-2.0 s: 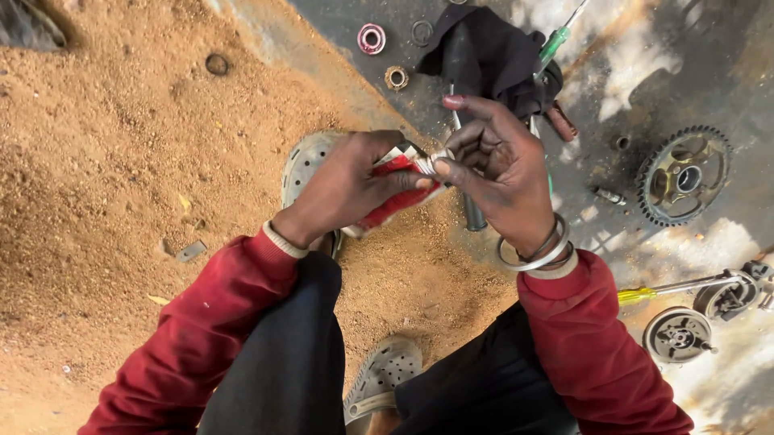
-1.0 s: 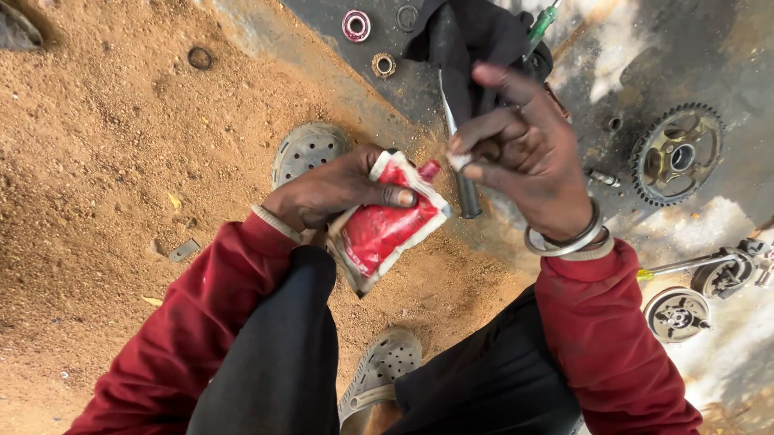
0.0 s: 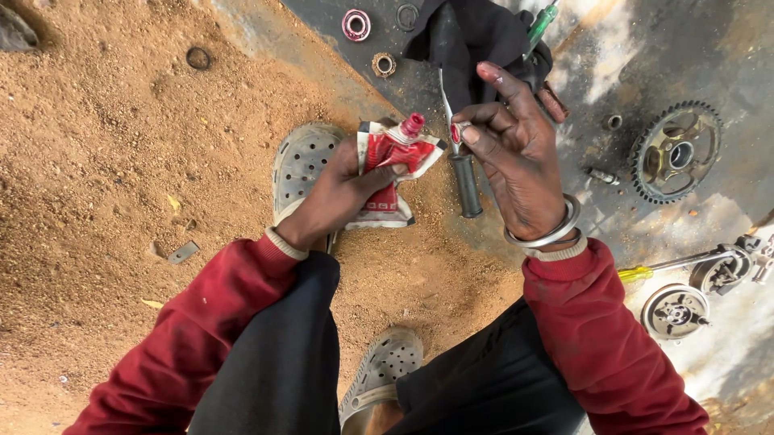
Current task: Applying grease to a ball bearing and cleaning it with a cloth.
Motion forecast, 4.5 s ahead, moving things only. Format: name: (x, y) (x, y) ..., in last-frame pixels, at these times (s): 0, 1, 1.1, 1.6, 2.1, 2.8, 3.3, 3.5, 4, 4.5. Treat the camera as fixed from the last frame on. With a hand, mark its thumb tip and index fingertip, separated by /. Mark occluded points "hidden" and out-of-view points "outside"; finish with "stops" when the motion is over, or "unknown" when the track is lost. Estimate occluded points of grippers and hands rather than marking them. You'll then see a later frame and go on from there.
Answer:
red and white grease pouch: (389, 169) (363, 158) (355, 163) (312, 166) (312, 162) (374, 181) (373, 186) (374, 186) stops
small white pouch cap: (460, 132) (445, 53) (444, 46) hidden hidden (501, 158) stops
steel ball bearing: (356, 24) (356, 24) (356, 24) (342, 19) (329, 38) (426, 128) stops
left hand: (405, 167)/(415, 154) (381, 145)/(387, 147) (373, 146)/(378, 148) (331, 146)/(336, 148) (337, 143)/(339, 153) (397, 176)/(391, 188) (403, 180)/(396, 194) (405, 184)/(394, 197) (407, 191)/(396, 204) (408, 196)/(399, 201)
right hand: (469, 134)/(484, 70) (437, 84)/(440, 39) (403, 57)/outside (371, 47)/outside (387, 65)/outside (466, 165)/(490, 67) (467, 167)/(492, 71) (465, 167)/(491, 72) (466, 166)/(497, 72) (461, 163)/(501, 63)

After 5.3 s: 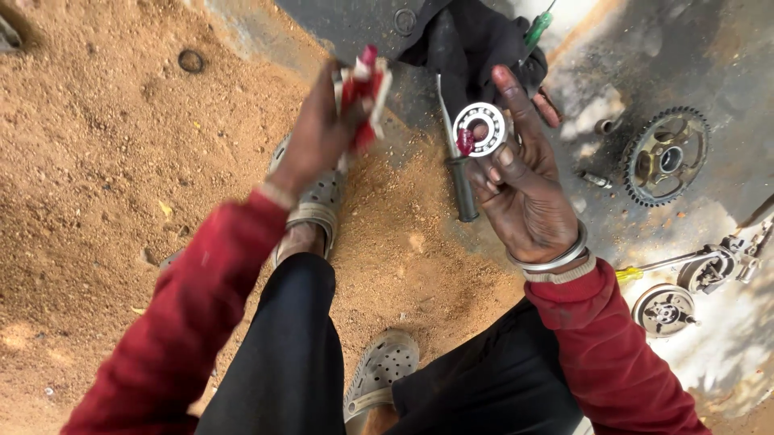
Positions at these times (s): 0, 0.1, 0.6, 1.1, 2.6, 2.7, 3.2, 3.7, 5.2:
red and white grease pouch: (362, 103) (366, 63) (380, 0) stops
steel ball bearing: (479, 129) (482, 130) (491, 126) (479, 118) (412, 63) (418, 71) (440, 83) (446, 94) (455, 75)
left hand: (372, 99)/(365, 74) (372, 63)/(358, 34) (456, 169)/(473, 80) (475, 152)/(479, 82) (384, 85)/(397, 59) (384, 82)/(409, 65) (396, 70)/(438, 75) (406, 72)/(444, 82) (425, 87)/(450, 69)
right hand: (499, 157)/(498, 77) (503, 156)/(506, 77) (518, 145)/(499, 83) (505, 129)/(472, 99) (476, 144)/(499, 25) (451, 172)/(473, 38) (438, 185)/(456, 41) (481, 180)/(445, 57) (444, 156)/(495, 58)

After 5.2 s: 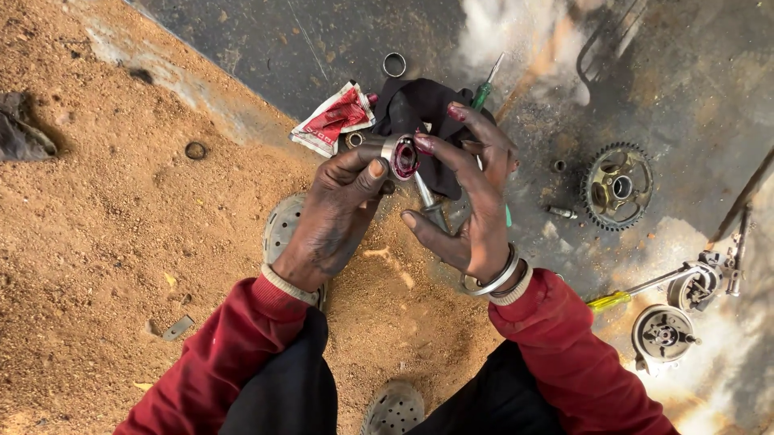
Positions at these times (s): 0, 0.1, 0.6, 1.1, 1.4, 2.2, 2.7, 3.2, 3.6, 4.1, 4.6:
steel ball bearing: (400, 157) (401, 157) (400, 146) (420, 157) (422, 163) (422, 168) (425, 165) (420, 158) (410, 147) (424, 161) (432, 175)
left hand: (379, 167)/(397, 153) (382, 169)/(397, 154) (390, 170)/(398, 146) (405, 177)/(415, 157) (406, 179)/(419, 163) (408, 193)/(422, 173) (406, 185)/(420, 165) (411, 181)/(420, 163) (394, 167)/(404, 150) (406, 180)/(417, 162) (415, 193)/(426, 177)
right hand: (404, 215)/(424, 142) (402, 216)/(423, 142) (404, 241)/(421, 157) (440, 227)/(451, 159) (425, 232)/(445, 155) (440, 235)/(461, 147) (405, 269)/(441, 152) (395, 268)/(433, 156) (403, 248)/(430, 169) (409, 241)/(441, 150) (452, 220)/(453, 138)

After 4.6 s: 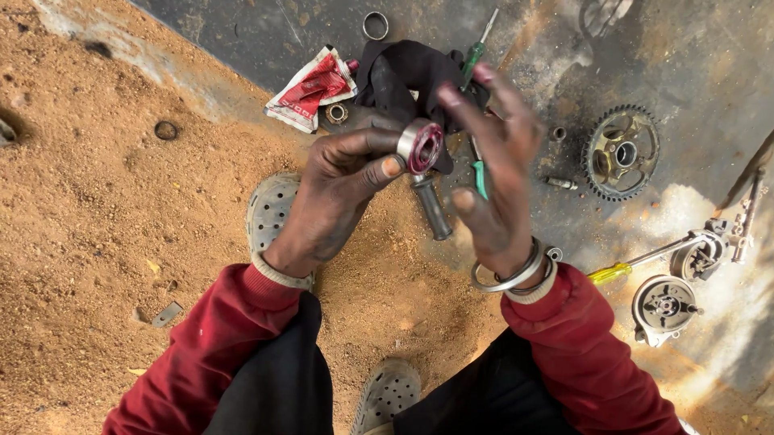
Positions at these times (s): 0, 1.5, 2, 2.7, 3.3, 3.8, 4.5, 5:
steel ball bearing: (421, 146) (388, 115) (396, 121) (394, 121) (404, 138) (420, 146) (405, 135) (403, 133)
left hand: (401, 167)/(414, 148) (375, 146)/(382, 124) (380, 151)/(389, 121) (375, 148)/(384, 123) (381, 158)/(392, 139) (390, 163)/(407, 156) (378, 150)/(397, 137) (380, 150)/(397, 134)
right hand: (442, 200)/(445, 101) (428, 245)/(412, 130) (405, 242)/(419, 119) (420, 251)/(426, 137) (423, 245)/(439, 119) (440, 263)/(405, 153) (438, 255)/(426, 143) (414, 242)/(426, 123)

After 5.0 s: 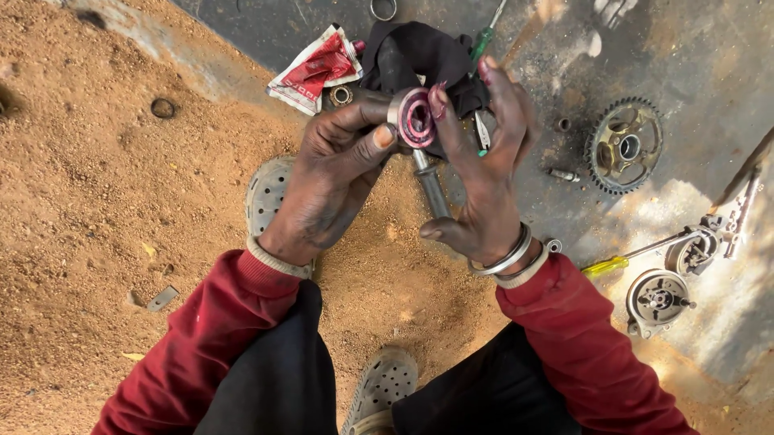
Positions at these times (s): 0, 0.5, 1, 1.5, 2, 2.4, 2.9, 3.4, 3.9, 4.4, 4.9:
steel ball bearing: (414, 117) (410, 112) (402, 104) (403, 100) (399, 98) (401, 100) (406, 105) (408, 110) (409, 116) (404, 120) (387, 109)
left hand: (389, 135)/(407, 118) (387, 131)/(399, 122) (390, 138)/(394, 106) (394, 139)/(395, 108) (390, 136)/(392, 101) (391, 140)/(393, 108) (394, 143)/(397, 117) (397, 144)/(400, 118) (389, 143)/(398, 124) (383, 145)/(395, 119) (371, 135)/(379, 109)
right hand: (421, 233)/(437, 107) (424, 223)/(440, 102) (412, 241)/(430, 122) (423, 242)/(433, 122) (417, 230)/(431, 117) (433, 229)/(431, 124) (415, 222)/(438, 101) (425, 218)/(442, 97) (428, 239)/(408, 133) (417, 228)/(426, 97) (434, 233)/(448, 117)

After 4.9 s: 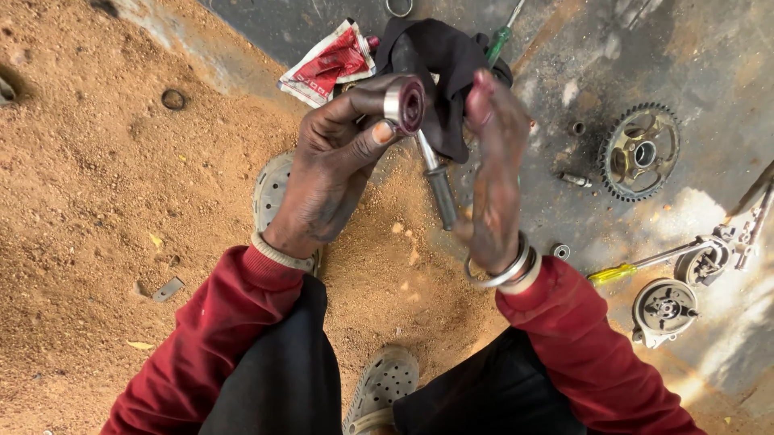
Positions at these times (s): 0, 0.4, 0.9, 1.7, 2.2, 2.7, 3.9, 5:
steel ball bearing: (405, 104) (415, 137) (413, 140) (410, 133) (430, 146) (450, 142) (415, 115) (400, 105)
left hand: (387, 129)/(396, 103) (417, 166)/(420, 142) (419, 172)/(419, 138) (419, 164)/(416, 134) (436, 174)/(429, 145) (451, 187)/(439, 123) (390, 138)/(411, 123) (375, 130)/(390, 108)
right hand: (446, 232)/(466, 115) (424, 190)/(447, 116) (444, 174)/(437, 128) (450, 190)/(520, 91) (418, 169)/(483, 102) (438, 165)/(513, 86) (422, 226)/(459, 114) (399, 236)/(440, 108)

